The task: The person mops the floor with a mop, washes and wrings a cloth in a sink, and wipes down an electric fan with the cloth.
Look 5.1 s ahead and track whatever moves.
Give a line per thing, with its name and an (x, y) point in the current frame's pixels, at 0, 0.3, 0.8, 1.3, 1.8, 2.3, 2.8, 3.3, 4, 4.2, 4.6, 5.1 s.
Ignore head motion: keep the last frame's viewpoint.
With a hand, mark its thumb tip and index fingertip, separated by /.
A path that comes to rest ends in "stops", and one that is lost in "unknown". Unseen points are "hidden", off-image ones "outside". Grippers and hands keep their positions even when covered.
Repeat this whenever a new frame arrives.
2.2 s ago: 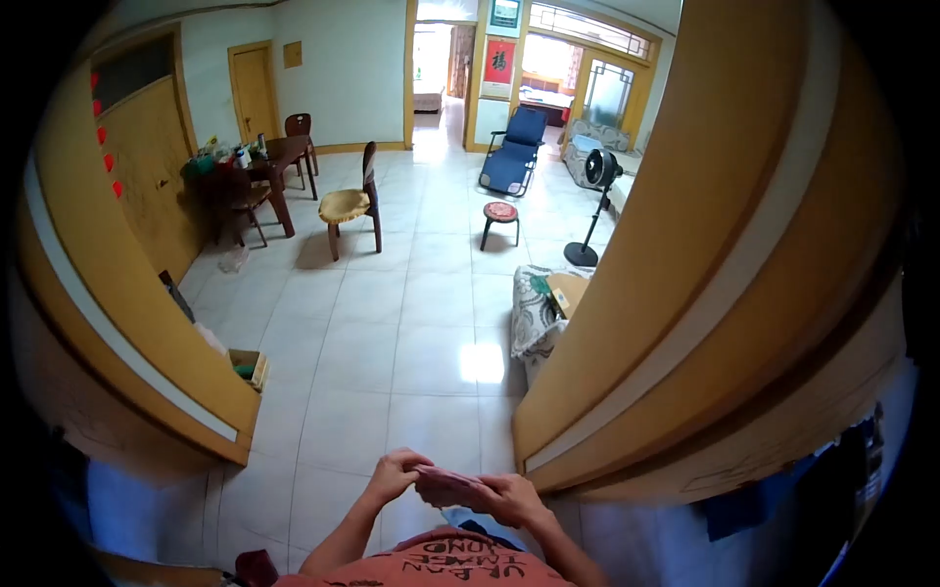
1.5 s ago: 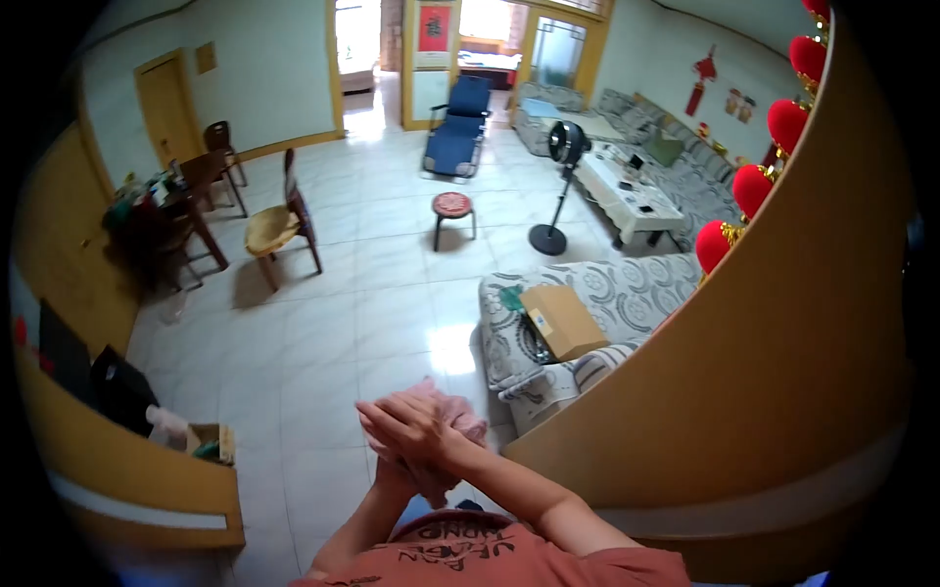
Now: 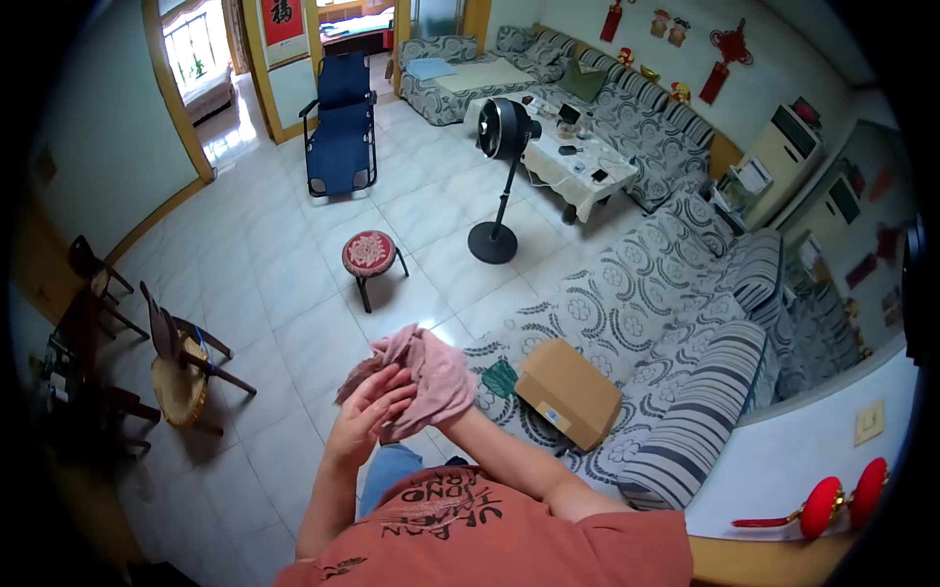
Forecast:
pink cloth: (419, 379) (301, 339) (293, 284) (332, 152) (377, 60) (349, 103) (363, 91) (392, 67) (404, 29) (411, 30) (426, 30) (411, 12)
left hand: (386, 394)/(395, 367) (285, 324)/(312, 305) (322, 270)/(313, 251) (323, 140)/(317, 128) (376, 68)/(385, 57) (365, 92)/(361, 94) (367, 84)/(360, 87) (390, 66)/(387, 59) (396, 37)/(401, 39) (401, 34)/(402, 33) (396, 31)/(397, 31) (386, 26)/(387, 27)
right hand: (410, 344)/(384, 339) (309, 339)/(312, 307) (284, 262)/(266, 271) (376, 39)/(350, 52) (399, 0)/(383, 0) outside (350, 80)/(350, 82) (395, 65)/(386, 72) (407, 27)/(400, 27) (412, 26)/(406, 29) (420, 32)/(419, 31) (407, 13)/(409, 13)

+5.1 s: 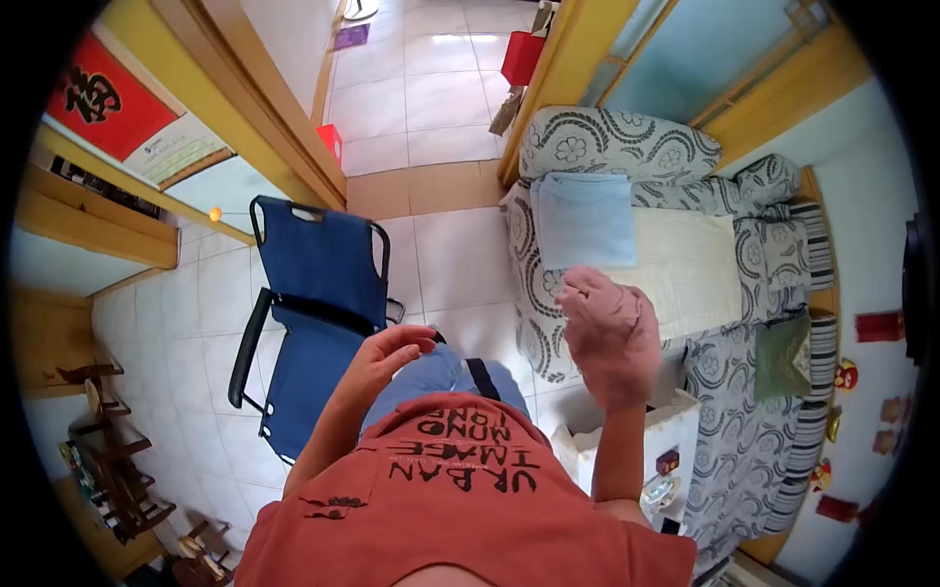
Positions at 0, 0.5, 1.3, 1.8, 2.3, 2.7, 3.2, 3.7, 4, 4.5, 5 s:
pink cloth: (609, 332) (598, 156) (506, 38) outside outside outside outside outside outside outside outside
left hand: (418, 346)/(431, 332) (407, 203)/(418, 197) (420, 37)/(425, 47) outside outside outside outside outside outside outside outside
right hand: (588, 307)/(601, 295) (605, 130)/(590, 135) (489, 39)/(484, 40) (487, 21)/(486, 24) (488, 64)/(474, 69) (469, 52)/(452, 57) (463, 27)/(457, 34) outside outside outside outside

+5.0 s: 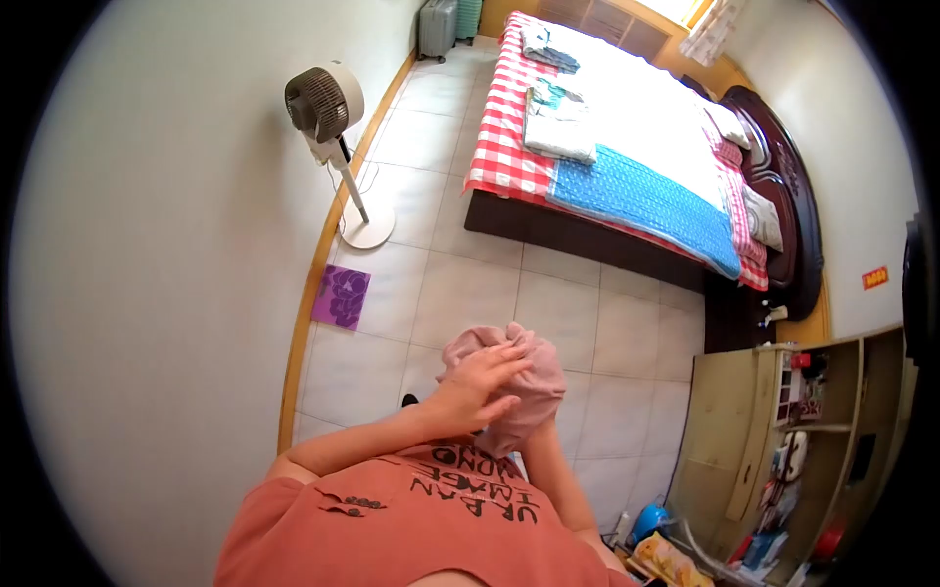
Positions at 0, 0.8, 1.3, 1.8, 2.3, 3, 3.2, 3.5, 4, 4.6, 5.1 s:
pink cloth: (514, 382) (404, 214) (367, 207) (440, 163) (403, 114) (455, 99) (459, 98) (448, 95) (445, 96) (445, 85) (429, 26)
white pedestal fan: (326, 109) (326, 109) (326, 109) (326, 109) (326, 109) (294, 139) (288, 150) (289, 172) (314, 180) (363, 144) (411, 47)
left hand: (515, 396)/(528, 359) (394, 190)/(390, 185) (384, 187)/(383, 193) (438, 156)/(437, 159) (390, 112)/(390, 112) (359, 145)/(340, 163) (355, 152)/(337, 167) (341, 165)/(335, 178) (362, 177)/(354, 184) (392, 156)/(381, 163) (421, 106)/(406, 120)
right hand: (493, 353)/(499, 329) (477, 172)/(472, 168) (471, 141)/(473, 146) (450, 91)/(454, 95) (403, 113)/(400, 125) (448, 93)/(443, 100) (451, 96)/(447, 101) (443, 87)/(437, 96) (440, 82)/(433, 98) (446, 68)/(434, 82) (438, 28)/(421, 19)

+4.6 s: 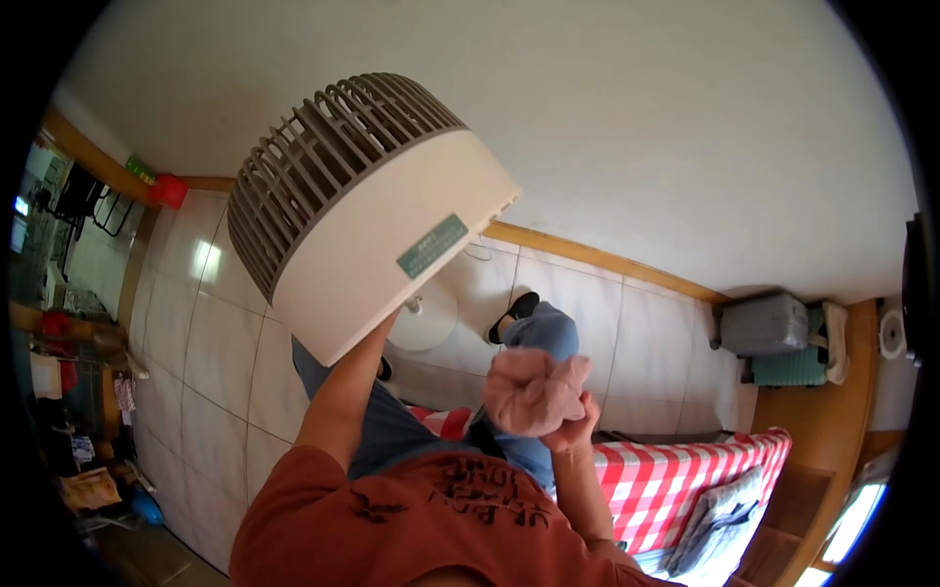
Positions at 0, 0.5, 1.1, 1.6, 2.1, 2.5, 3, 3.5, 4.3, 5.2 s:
pink cloth: (535, 390) (680, 316) (277, 233) (503, 105) (459, 241) (399, 298) (337, 356) (429, 375) (448, 271) (463, 262)
white pedestal fan: (367, 213) (327, 220) (327, 220) (344, 203) (380, 210) (378, 221) (352, 254) (346, 288) (393, 237) (382, 227)
left hand: (411, 280)/(398, 263) (278, 324)/(253, 286) (364, 299)/(280, 218) (348, 281)/(262, 215) (329, 318)/(261, 227) (277, 378)/(261, 230) (195, 395)/(262, 240) (331, 368)/(251, 244) (354, 323)/(293, 199) (367, 327)/(297, 202)
right hand: (591, 391)/(553, 357) (659, 375)/(728, 262) (319, 317)/(243, 296) (506, 103)/(488, 92) (486, 204)/(452, 193) (429, 275)/(406, 258) (372, 323)/(319, 299) (470, 362)/(446, 329) (456, 279)/(464, 241) (463, 259)/(473, 233)

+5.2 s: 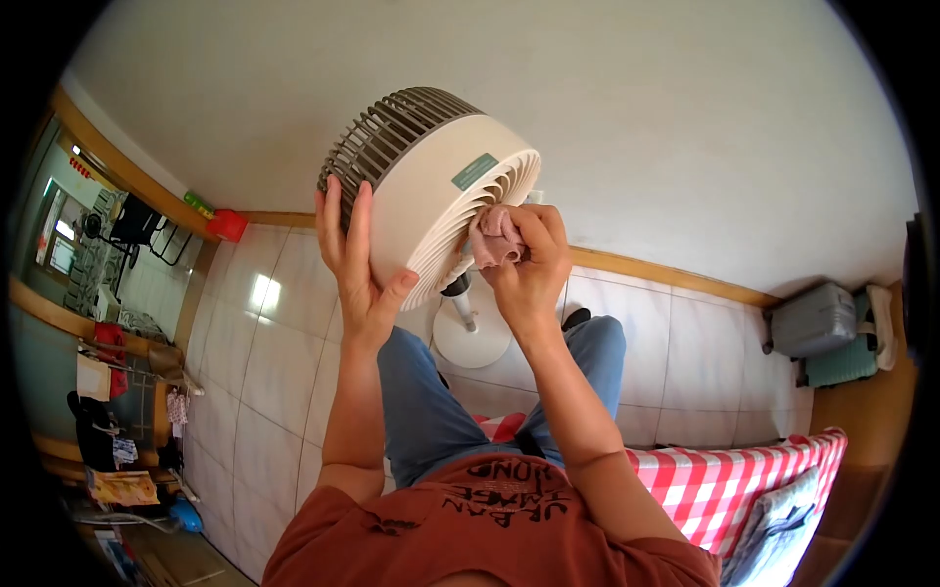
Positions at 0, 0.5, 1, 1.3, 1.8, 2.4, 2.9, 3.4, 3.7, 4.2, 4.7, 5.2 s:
pink cloth: (496, 238) (432, 283) (500, 232) (472, 240) (516, 227) (448, 241) (502, 242) (529, 173) (497, 242) (544, 172) (495, 249) (480, 261)
right hand: (497, 236)/(502, 213) (435, 290)/(414, 262) (506, 235)/(507, 202) (487, 244)/(482, 208) (523, 232)/(528, 199) (457, 233)/(458, 197) (505, 219)/(508, 206) (538, 149)/(541, 136) (513, 206)/(512, 206) (566, 132)/(564, 139) (511, 210)/(510, 219) (489, 229)/(493, 231)

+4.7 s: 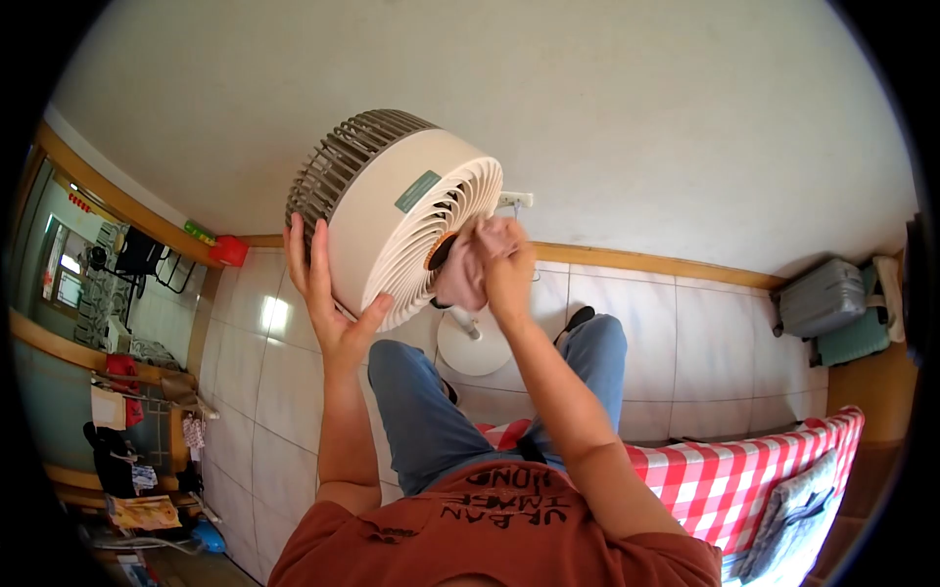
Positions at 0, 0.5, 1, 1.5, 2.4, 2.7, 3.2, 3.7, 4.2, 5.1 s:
pink cloth: (470, 264) (458, 277) (467, 263) (478, 256) (481, 240) (496, 199) (497, 200) (497, 190) (458, 270) (449, 285)
right hand: (483, 223)/(483, 232) (464, 244)/(469, 245) (483, 233)/(487, 234) (495, 224)/(499, 224) (488, 222)/(493, 213) (498, 177)/(509, 170) (500, 182)/(509, 179) (502, 175)/(509, 168) (464, 254)/(470, 252) (454, 272)/(455, 264)

